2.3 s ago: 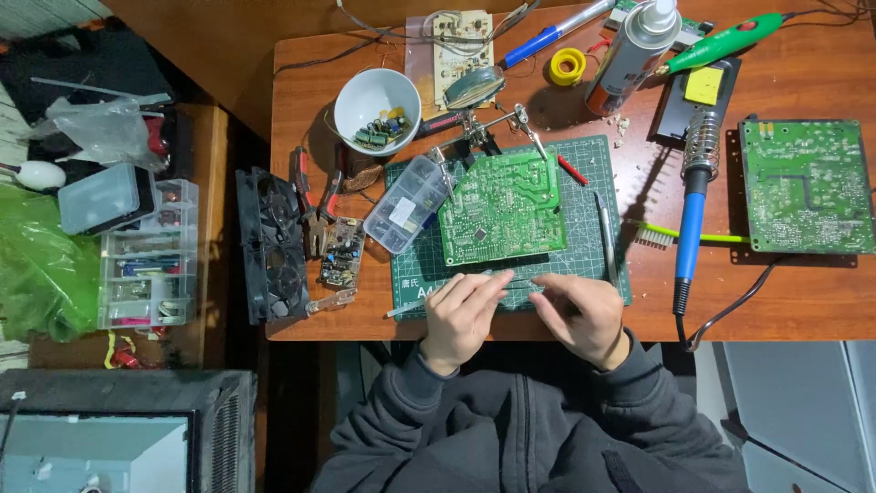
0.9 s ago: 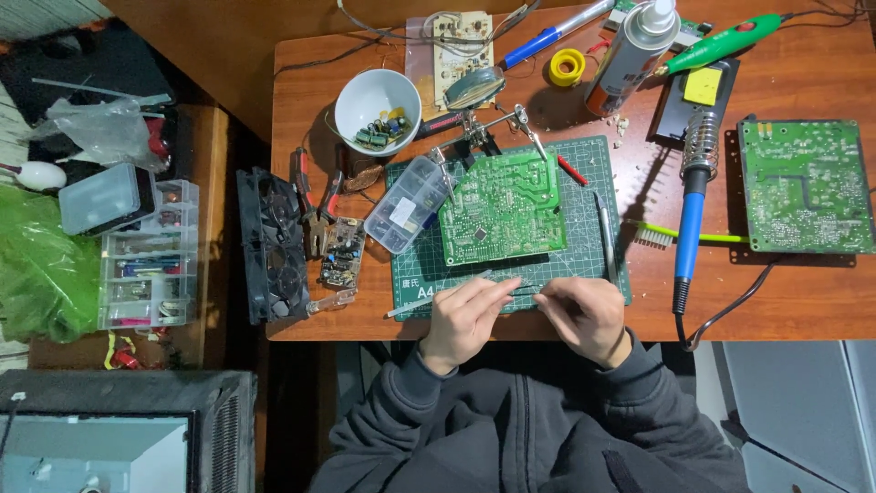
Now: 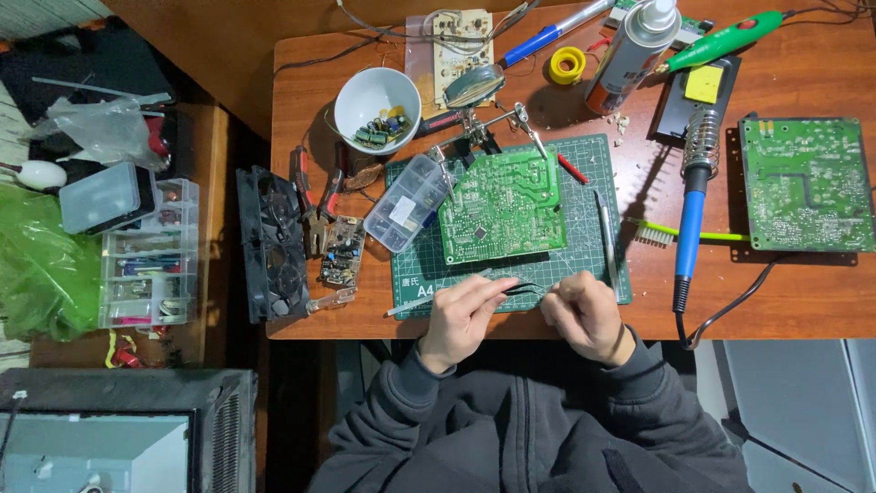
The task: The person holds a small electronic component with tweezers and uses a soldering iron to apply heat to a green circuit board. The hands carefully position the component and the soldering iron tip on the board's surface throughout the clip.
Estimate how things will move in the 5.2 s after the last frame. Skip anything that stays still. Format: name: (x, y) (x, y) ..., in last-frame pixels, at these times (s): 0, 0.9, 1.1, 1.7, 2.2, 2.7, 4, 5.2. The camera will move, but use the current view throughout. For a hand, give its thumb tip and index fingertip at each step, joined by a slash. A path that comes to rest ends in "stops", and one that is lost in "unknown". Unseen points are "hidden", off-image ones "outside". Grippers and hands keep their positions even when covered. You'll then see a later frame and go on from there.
right hand: (549, 294)/(556, 309) (540, 292)/(537, 291) (545, 290)/(546, 292) (545, 289)/(537, 285) (545, 290)/(541, 295) (550, 288)/(543, 292) (547, 288)/(539, 288) (542, 280)/(536, 280)

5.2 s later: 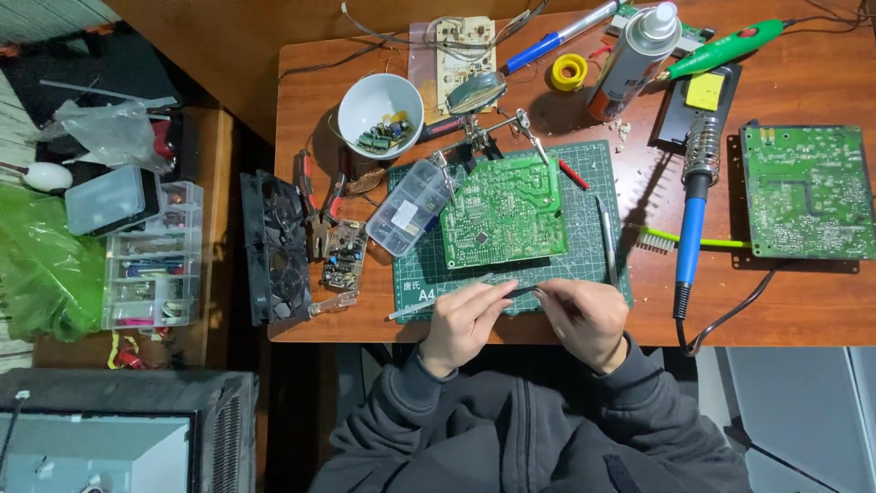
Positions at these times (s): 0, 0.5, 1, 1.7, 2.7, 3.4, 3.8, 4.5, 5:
right hand: (543, 285)/(537, 284) (541, 294)/(547, 300) (547, 291)/(553, 298) (542, 286)/(544, 289) (566, 281)/(573, 280) (558, 293)/(561, 280) (537, 304)/(532, 290) (538, 300)/(537, 296) (536, 300)/(540, 301)

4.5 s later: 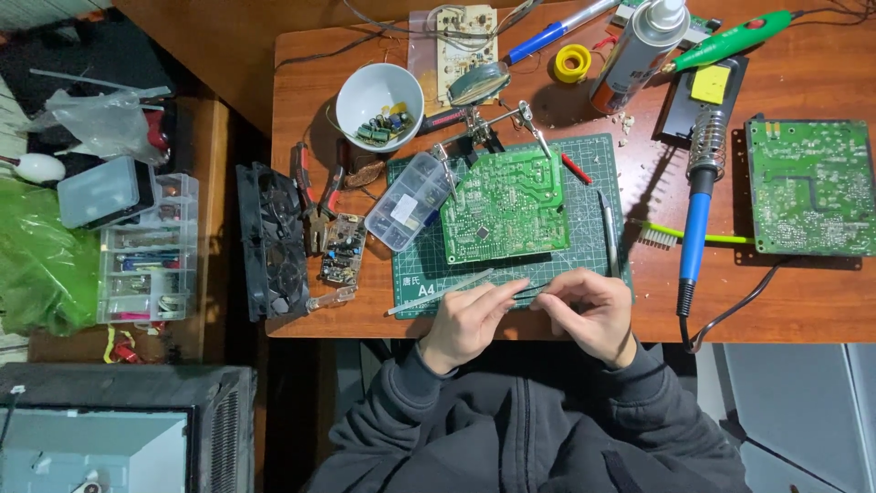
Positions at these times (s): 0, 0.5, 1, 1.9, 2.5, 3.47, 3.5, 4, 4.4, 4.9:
black curved tweezers: (516, 294) (514, 292) (515, 289) (511, 290) (512, 291) (513, 295) (513, 295) (512, 299) (506, 298) (493, 289)
left hand: (511, 299)/(529, 280) (508, 297)/(524, 281) (506, 295)/(518, 279) (502, 293)/(515, 285) (498, 295)/(514, 290) (498, 298)/(515, 298) (498, 298)/(515, 299) (501, 299)/(514, 301) (496, 296)/(510, 299) (490, 293)/(503, 296)

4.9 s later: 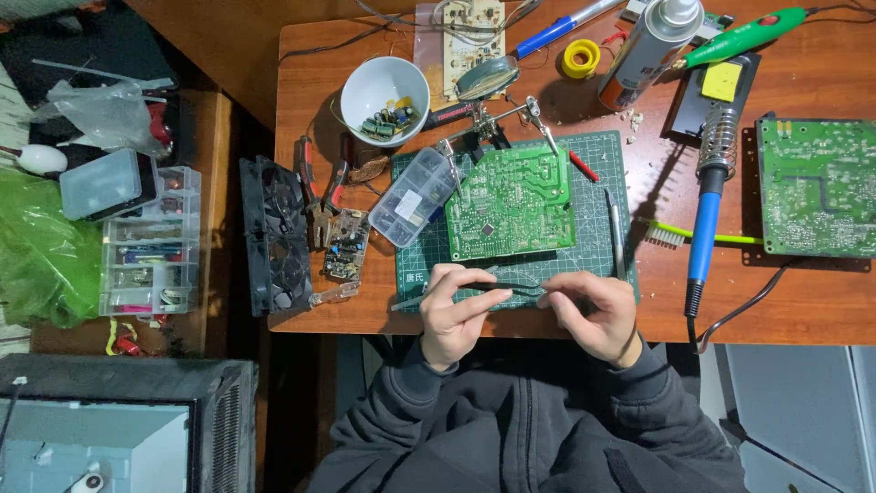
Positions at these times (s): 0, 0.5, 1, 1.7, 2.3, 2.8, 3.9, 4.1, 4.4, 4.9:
left hand: (495, 290)/(509, 294) (497, 293)/(511, 294) (493, 293)/(507, 296) (504, 294)/(517, 296) (496, 286)/(508, 282) (500, 289)/(512, 283) (506, 296)/(519, 283) (505, 295)/(519, 282) (497, 290)/(507, 276) (487, 287)/(492, 276)
right hand: (551, 290)/(540, 289) (545, 293)/(538, 295) (550, 290)/(545, 289) (540, 304)/(545, 307) (548, 296)/(559, 304) (545, 287)/(542, 277) (541, 292)/(539, 291) (540, 294)/(547, 293) (577, 269)/(579, 283) (649, 246)/(719, 222)

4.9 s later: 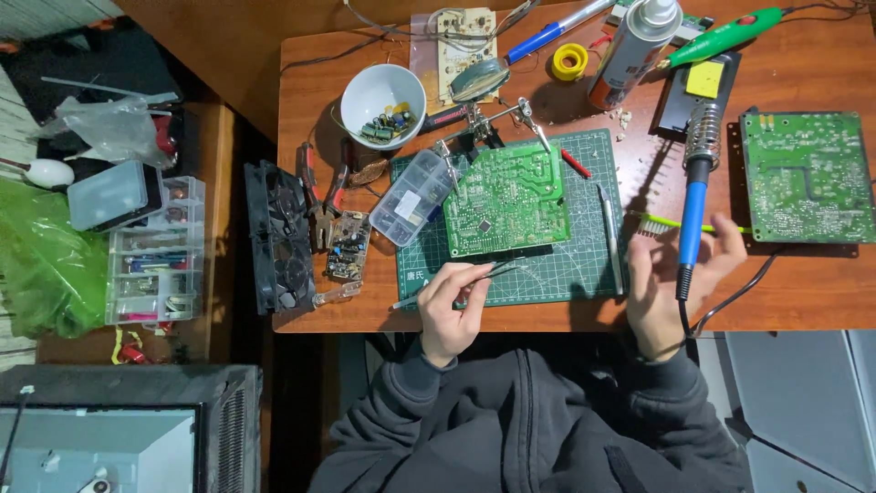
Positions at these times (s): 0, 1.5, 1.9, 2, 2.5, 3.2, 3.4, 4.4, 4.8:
black curved tweezers: (486, 274) (463, 254) (462, 252) (463, 255) (465, 258) (465, 257) (462, 257) (498, 265) (473, 261)
blue soldering iron: (694, 207) (644, 253) (637, 255) (636, 255) (628, 260) (619, 239) (640, 254) (598, 270) (612, 274)
left hand: (485, 280)/(490, 269) (462, 268)/(465, 249) (463, 260)/(467, 245) (467, 262)/(469, 247) (468, 264)/(471, 250) (463, 267)/(467, 251) (460, 268)/(467, 252) (498, 270)/(504, 259) (468, 267)/(465, 254)
right hand: (639, 235)/(703, 209) (661, 250)/(626, 242) (670, 252)/(637, 242) (665, 255)/(635, 235) (653, 256)/(631, 243) (627, 240)/(619, 221) (649, 241)/(625, 224) (576, 245)/(579, 243) (602, 249)/(600, 254)

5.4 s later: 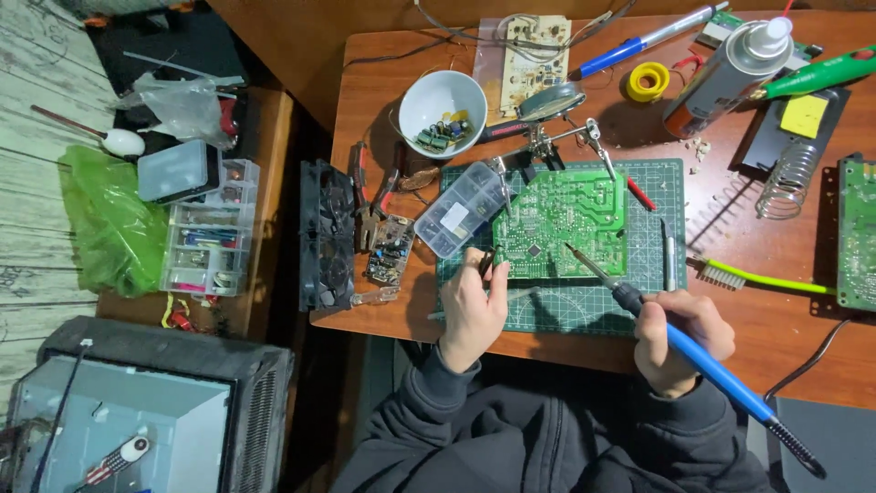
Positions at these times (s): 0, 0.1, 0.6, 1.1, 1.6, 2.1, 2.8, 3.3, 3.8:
black curved tweezers: (485, 264) (487, 265) (487, 277) (490, 280) stops
blue soldering iron: (665, 329) (668, 331) (666, 337) (650, 339) (648, 334) (642, 333) (653, 333) stops
left hand: (500, 265)/(487, 284) (500, 266)/(489, 284) (513, 275)/(487, 295) (526, 281)/(490, 294) stops
right hand: (651, 303)/(654, 303) (652, 303)/(655, 303) (647, 304)/(645, 309) (631, 307)/(633, 314) (629, 302)/(629, 307) (623, 299)/(621, 305) (635, 296)/(633, 304) stops

